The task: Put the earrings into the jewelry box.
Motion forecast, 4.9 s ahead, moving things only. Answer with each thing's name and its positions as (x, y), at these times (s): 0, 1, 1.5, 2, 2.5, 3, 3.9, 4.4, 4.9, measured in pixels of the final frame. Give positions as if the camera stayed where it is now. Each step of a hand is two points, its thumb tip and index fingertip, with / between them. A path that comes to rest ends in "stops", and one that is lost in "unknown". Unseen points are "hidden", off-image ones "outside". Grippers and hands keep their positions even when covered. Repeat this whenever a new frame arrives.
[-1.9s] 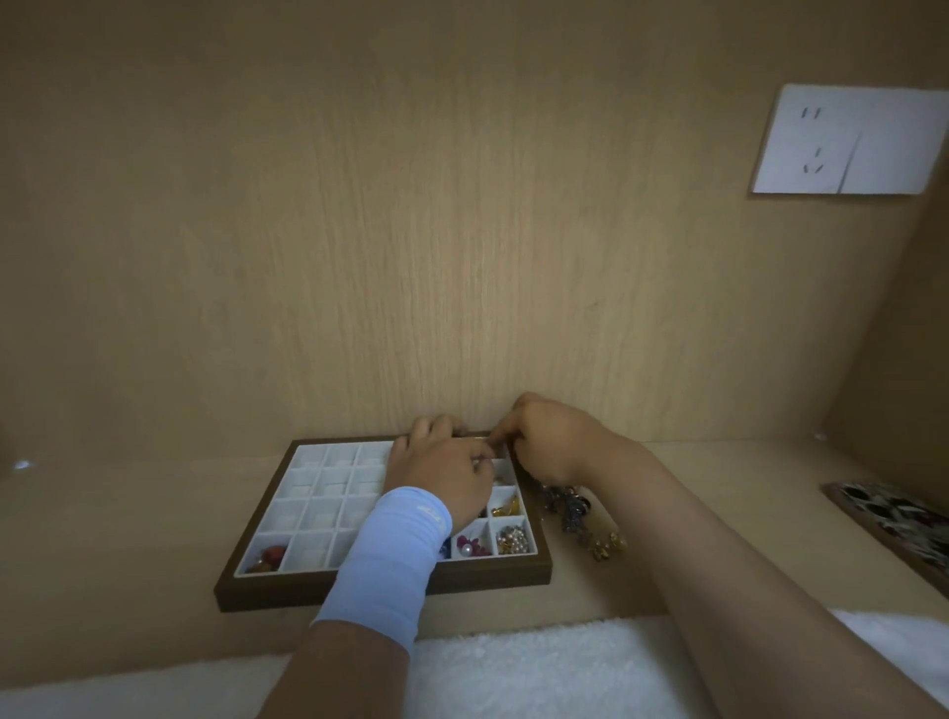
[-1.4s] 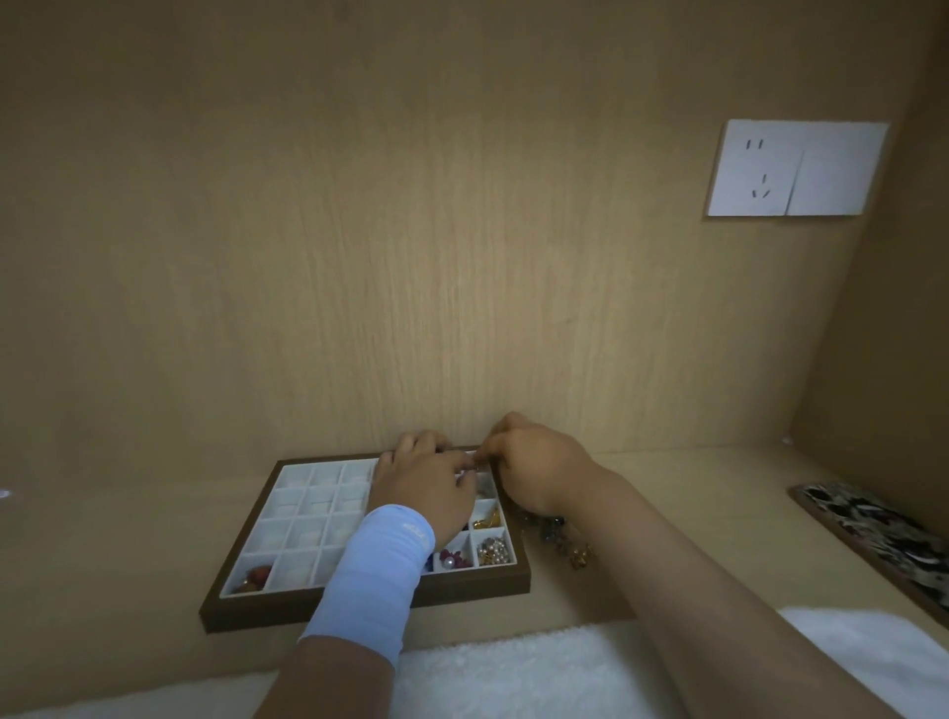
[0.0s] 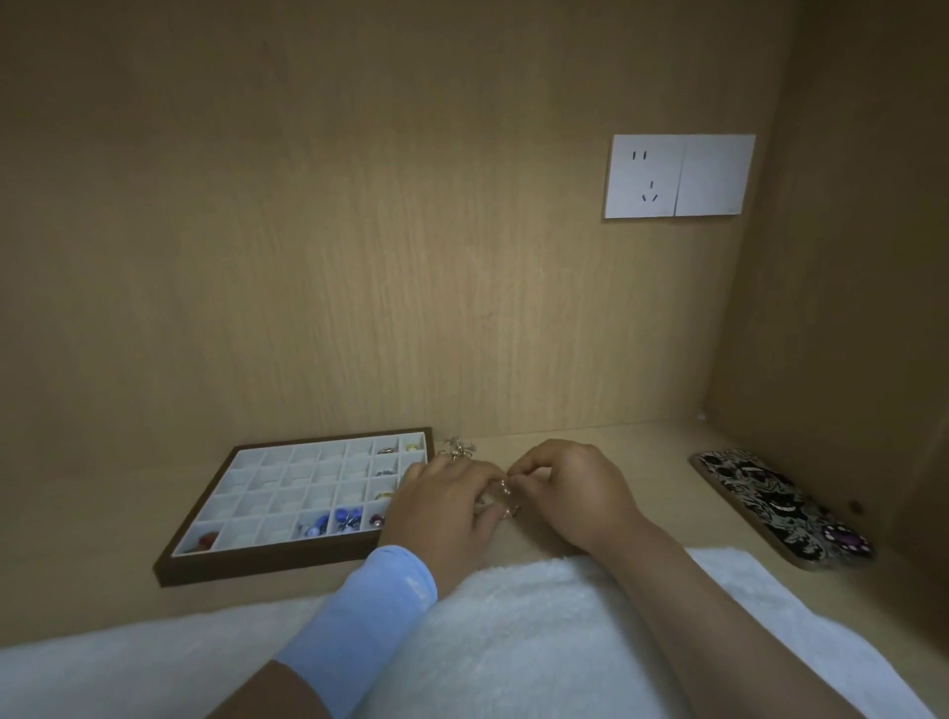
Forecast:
gold earring: (506, 488) (307, 497) (266, 507) (269, 515) (272, 523) (276, 531) stops
gold earring: hidden hidden hidden hidden hidden (502, 515) (499, 501) (480, 453) (422, 480)
left hand: (503, 494)/(509, 475) (309, 510)/(305, 495) (244, 499)/(253, 493) (251, 512)/(266, 502) (267, 512)/(279, 498) (428, 466)/(451, 461) (498, 499)/(494, 497) (479, 449)/(477, 442) (416, 475)/(423, 475)
right hand: (514, 477)/(511, 484) (308, 484)/(304, 482) (262, 492)/(263, 506) (265, 516)/(267, 513) (396, 463)/(393, 475) (531, 496)/(498, 501) (513, 497)/(496, 496) (482, 464)/(480, 448) (418, 485)/(416, 483)

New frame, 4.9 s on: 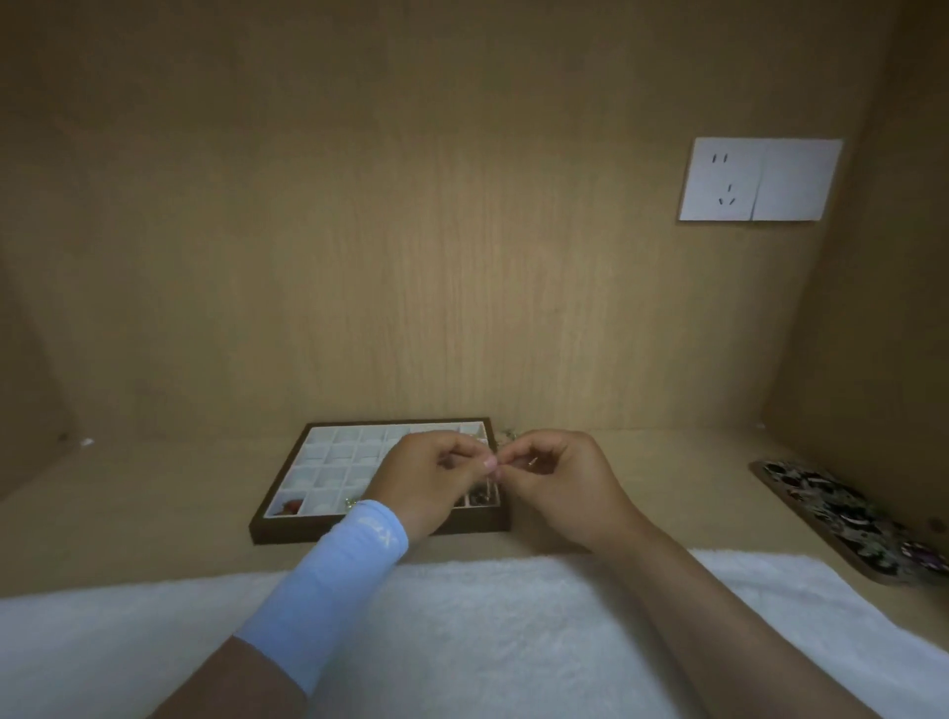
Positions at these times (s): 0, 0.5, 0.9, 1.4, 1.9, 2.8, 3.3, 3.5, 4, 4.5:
gold earring: (495, 464) (378, 458) (344, 498) hidden hidden hidden hidden hidden hidden hidden
small gold earring: (572, 498) (572, 498) (572, 498) (572, 498) (572, 498) (556, 492) (532, 454) (518, 451) (485, 473) hidden
left hand: (490, 458)/(497, 459) (373, 453)/(378, 456) (329, 488)/(345, 489) (335, 489)/(351, 482) (367, 481)/(387, 473) (553, 504)/(559, 497) (530, 458)/(528, 449) (514, 456)/(518, 447) (406, 472)/(416, 450) (371, 462)/(389, 433)
right hand: (491, 468)/(491, 466) (379, 459)/(377, 459) (351, 492)/(352, 503) (363, 491)/(358, 489) (510, 436)/(507, 448) (560, 495)/(561, 493) (535, 445)/(528, 453) (525, 450)/(517, 457) (488, 471)/(489, 480) (409, 452)/(410, 467)

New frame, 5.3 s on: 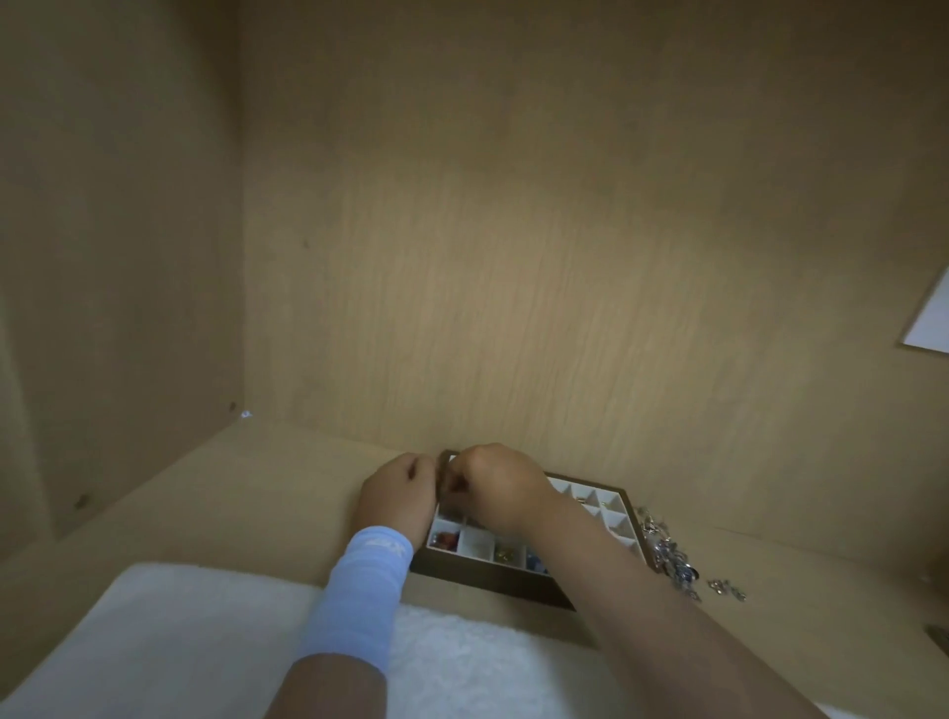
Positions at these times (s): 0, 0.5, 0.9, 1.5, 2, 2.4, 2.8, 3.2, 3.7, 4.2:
small gold earring: (710, 624) (710, 624) (710, 624) (695, 614) (707, 576) (644, 504) (485, 457) (457, 506) hidden hidden
left hand: (420, 461)/(436, 481) (467, 458)/(477, 456) (644, 564)/(649, 549) (696, 608)/(692, 591) (703, 590)/(698, 551) (637, 514)/(645, 510) (478, 465)/(486, 460) (442, 497)/(449, 480) (437, 486)/(446, 477) (536, 484)/(547, 478)
right hand: (449, 495)/(445, 496) (545, 475)/(540, 481) (705, 596)/(701, 601) (688, 615)/(700, 621) (701, 578)/(705, 583) (647, 501)/(643, 509) (487, 454)/(485, 457) (455, 503)/(460, 508) (448, 507)/(448, 511) (643, 482)/(635, 482)

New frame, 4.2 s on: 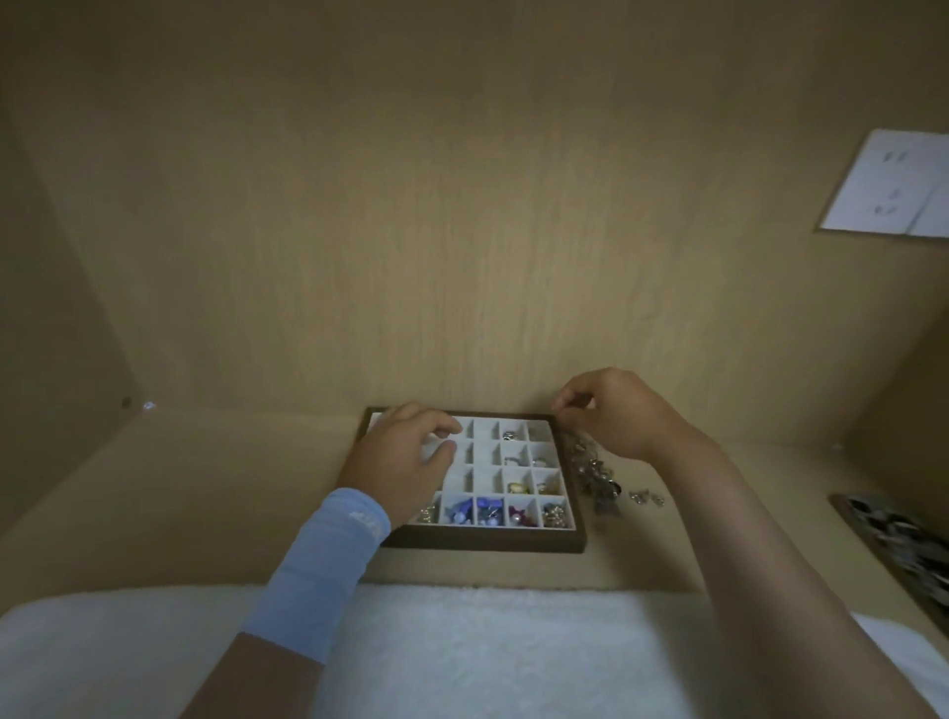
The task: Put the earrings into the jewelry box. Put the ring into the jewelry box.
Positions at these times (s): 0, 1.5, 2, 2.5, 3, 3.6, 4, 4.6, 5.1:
silver ring: hidden (540, 408) (495, 448) (496, 456) stops
silver chain necklace with dark pendant: (611, 488) (611, 488) (611, 488) (611, 488) (611, 488) (606, 492) (611, 471) (587, 390) (594, 383)
left hand: (448, 439)/(461, 430) (537, 411)/(539, 410) (484, 433)/(490, 426) (489, 442)/(490, 431) (490, 442)/(490, 444) (492, 443)/(487, 458) (487, 438)/(477, 448) (596, 412)/(605, 406) (560, 391)/(559, 412)
right hand: (561, 415)/(553, 417) (547, 404)/(542, 407) (492, 438)/(495, 448) (532, 410)/(532, 419) (603, 446)/(600, 451) (608, 496)/(609, 482) (613, 471)/(620, 465) (597, 379)/(594, 362) (626, 356)/(602, 355)

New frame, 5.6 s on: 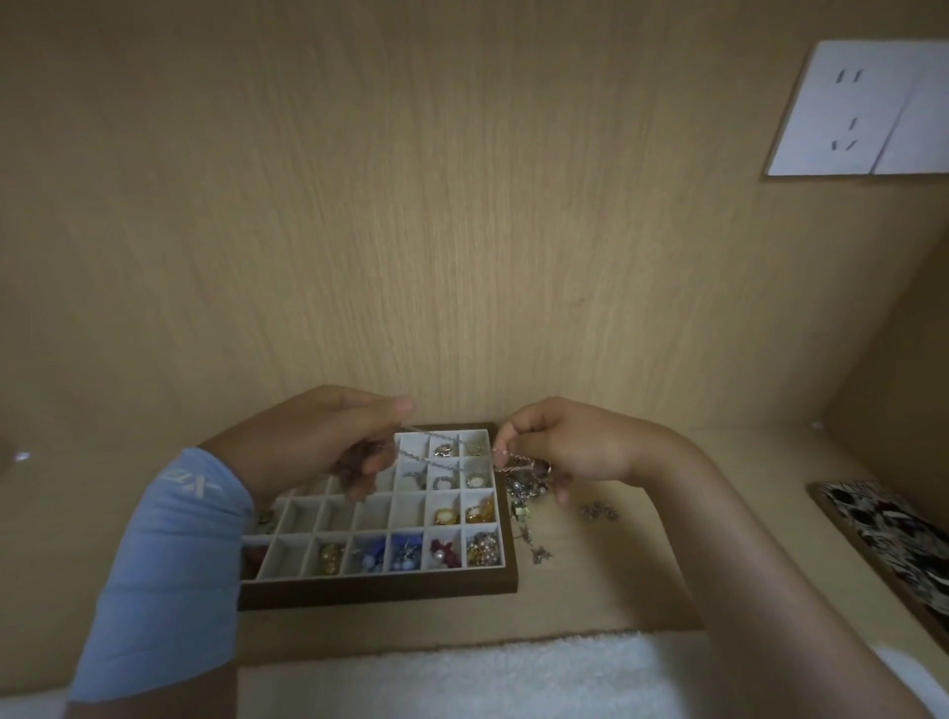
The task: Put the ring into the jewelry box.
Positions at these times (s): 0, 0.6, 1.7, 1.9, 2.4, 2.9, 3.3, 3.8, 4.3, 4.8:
silver chain necklace with dark pendant: (474, 463) (363, 393) (397, 510) (399, 510) (404, 512) (415, 512) (408, 517) stops
small silver earring: hidden hidden hidden hidden hidden hidden hidden (529, 499) (462, 414) (452, 419)
left hand: (433, 402)/(377, 457) (266, 305)/(292, 319) (397, 411)/(397, 426) (410, 438)/(409, 450) (423, 454)/(413, 467) (412, 504)/(410, 501) (441, 495)/(429, 487) (420, 475)/(421, 468) (467, 428)/(466, 406) (451, 425)/(455, 412)
right hand: (503, 442)/(493, 469) (436, 460)/(431, 472) (415, 503)/(407, 493) (500, 459)/(489, 464) (519, 528)/(508, 513) (519, 526)/(516, 526) (524, 532)/(517, 526) (528, 487)/(513, 485) (471, 417)/(469, 403) (462, 420)/(454, 406)

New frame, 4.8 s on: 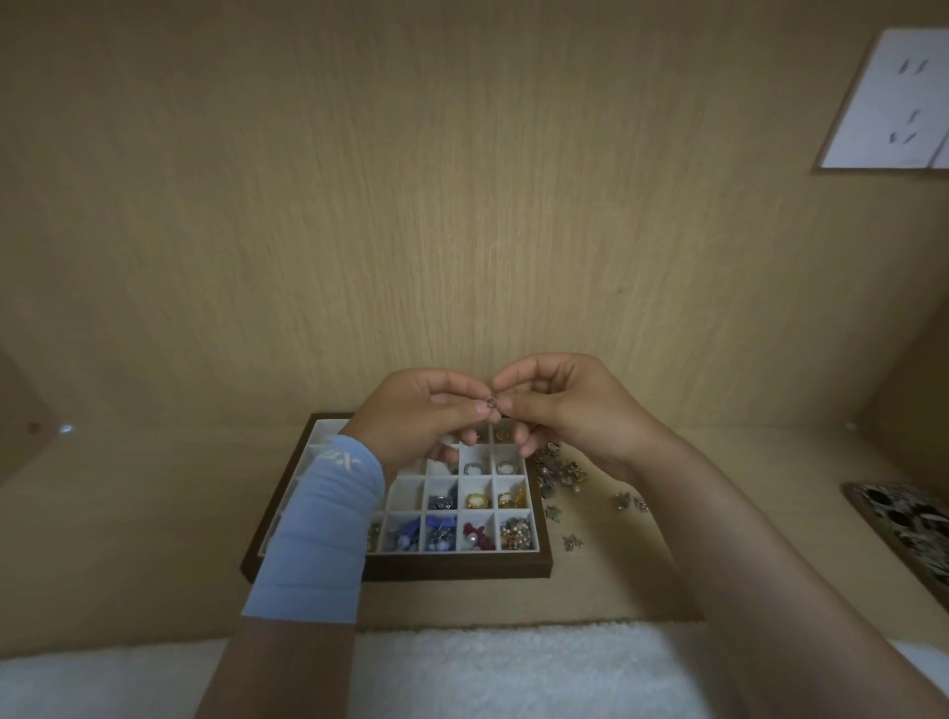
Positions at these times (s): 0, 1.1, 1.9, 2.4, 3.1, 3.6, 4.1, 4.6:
small silver earring: (492, 403) (406, 452) (409, 461) stops
small gold stud earring: (553, 513) (553, 513) (553, 513) (555, 513) (535, 428) (490, 419) (394, 424) (378, 464)
small silver earring: hidden hidden hidden hidden hidden (547, 486) (542, 466) (450, 446)
left hand: (489, 410)/(493, 398) (380, 451)/(389, 424) (410, 440)/(419, 419) (544, 471)/(551, 480) (542, 440)/(533, 427) (490, 416)/(493, 417) (394, 422)/(398, 427) (387, 457)/(383, 467)
right hand: (501, 406)/(493, 392) (408, 446)/(413, 453) (531, 436)/(522, 437) (558, 517)/(550, 497) (537, 426)/(531, 436) (551, 488)/(544, 483) (552, 464)/(550, 462) (448, 445)/(447, 449)

